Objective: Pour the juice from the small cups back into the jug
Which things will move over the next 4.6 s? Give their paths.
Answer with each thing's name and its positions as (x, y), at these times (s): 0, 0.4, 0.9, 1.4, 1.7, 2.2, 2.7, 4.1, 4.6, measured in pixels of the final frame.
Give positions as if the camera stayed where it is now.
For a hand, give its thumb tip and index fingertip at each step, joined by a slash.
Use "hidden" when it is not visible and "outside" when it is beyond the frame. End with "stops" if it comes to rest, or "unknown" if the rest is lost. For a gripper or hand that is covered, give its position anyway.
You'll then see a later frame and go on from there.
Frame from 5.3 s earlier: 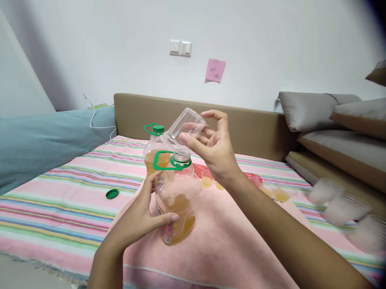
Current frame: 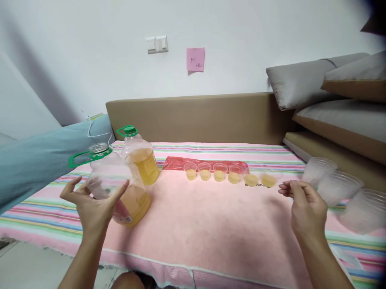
clear plastic cup: (269, 179) (269, 179) (269, 179) (269, 179) (268, 175) (282, 179) (281, 184) (252, 199) (250, 200)
clear plastic cup: (252, 178) (252, 178) (252, 178) (252, 178) (254, 175) (262, 178) (236, 206) (228, 207) (230, 207)
left hand: (128, 184)/(81, 177) (134, 176)/(90, 176) (157, 192)/(132, 186) (259, 191)/(251, 163) (260, 185)/(254, 162) (267, 183)/(261, 158) (246, 216)/(234, 179) (236, 214)/(226, 199) (237, 213)/(226, 199)
right hand: (290, 181)/(286, 185) (293, 180)/(289, 184) (279, 184)/(293, 178) (265, 178)/(283, 167) (262, 176)/(277, 165) (277, 172)/(297, 165) (282, 179)/(290, 172) (243, 203)/(245, 183) (241, 205)/(241, 184)

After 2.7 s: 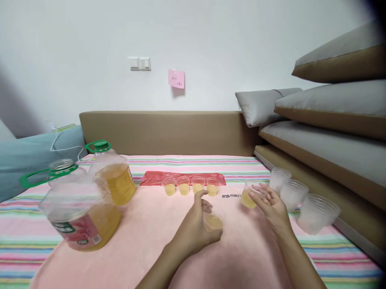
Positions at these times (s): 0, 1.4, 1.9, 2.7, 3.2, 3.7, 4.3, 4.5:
clear plastic cup: (252, 196) (223, 213) (221, 214) (220, 216) (220, 215) (219, 216) (217, 214) (217, 213)
clear plastic cup: (212, 222) (204, 223) (205, 223) (205, 223) stops
left hand: (219, 233)/(208, 194) (212, 231)/(203, 216) stops
right hand: (250, 191)/(258, 184) (217, 219)/(220, 197) (216, 221)/(216, 198) (218, 221)/(214, 198) (219, 221)/(214, 200) (219, 221)/(211, 199) (216, 221)/(211, 203) (215, 220)/(210, 202)

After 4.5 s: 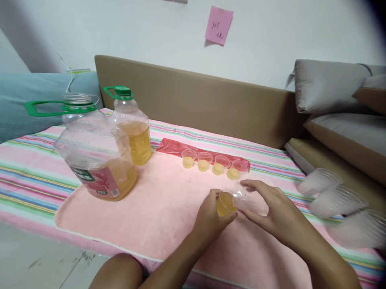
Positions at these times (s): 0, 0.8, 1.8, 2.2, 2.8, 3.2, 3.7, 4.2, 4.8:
clear plastic cup: (249, 199) (249, 197) (250, 192) (249, 191) (247, 192) (248, 193) (245, 185) stops
left hand: (236, 215)/(225, 197) (236, 217)/(224, 197) (234, 215)/(222, 194) (235, 214)/(222, 194) (238, 210)/(239, 174) (241, 204)/(247, 174) (236, 195)/(237, 165) (238, 196)/(237, 166) (238, 197)/(237, 167)
right hand: (242, 204)/(240, 185) (239, 197)/(244, 182) (240, 194)/(249, 180) (240, 192)/(249, 176) (239, 194)/(251, 180) (237, 196)/(250, 177) (240, 195)/(265, 178) (241, 195)/(262, 177) (242, 195)/(262, 177)

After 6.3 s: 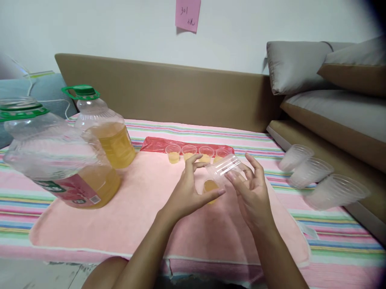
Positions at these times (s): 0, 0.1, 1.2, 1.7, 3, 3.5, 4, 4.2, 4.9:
clear plastic cup: (225, 169) (225, 170) (255, 164) outside (342, 220) stops
left hand: (223, 192)/(202, 157) (223, 190)/(202, 157) (206, 174)/(195, 150) (191, 168)/(186, 160) (181, 165)/(179, 161) (184, 167)/(183, 164) (146, 156)/(154, 175) (145, 154)/(153, 173) (159, 154)/(163, 171)
right hand: (229, 172)/(245, 153) (229, 172)/(244, 153) (250, 168)/(262, 147) (365, 206)/outside (339, 269)/(339, 272) unknown

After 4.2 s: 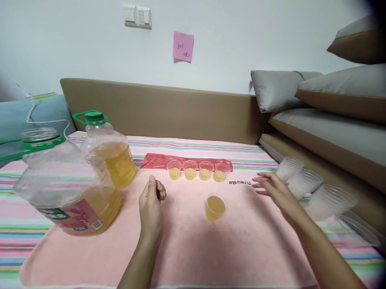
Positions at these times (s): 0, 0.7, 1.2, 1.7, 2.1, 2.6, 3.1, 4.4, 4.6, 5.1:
clear plastic cup: (221, 172) (221, 173) (224, 174) (245, 192) (246, 196) (246, 195) (257, 185) (203, 186) stops
clear plastic cup: (174, 170) (174, 170) (174, 170) (174, 170) (173, 170) (172, 170) (178, 195) (183, 204) (185, 204) (186, 204)
left hand: (153, 174)/(159, 192) (165, 173)/(169, 190) (177, 175)/(177, 188) (181, 178)/(166, 167) (181, 173)/(164, 160) (177, 172)/(160, 162) (183, 197)/(163, 175) (192, 211)/(173, 182) stops
right hand: (257, 181)/(257, 177) (216, 177)/(224, 171) (220, 174)/(226, 172) (243, 191)/(247, 188) (243, 196)/(247, 191) (243, 194)/(245, 188) (254, 185)/(259, 177) (204, 194)/(198, 176) (205, 195)/(197, 176) (208, 195)/(193, 177)

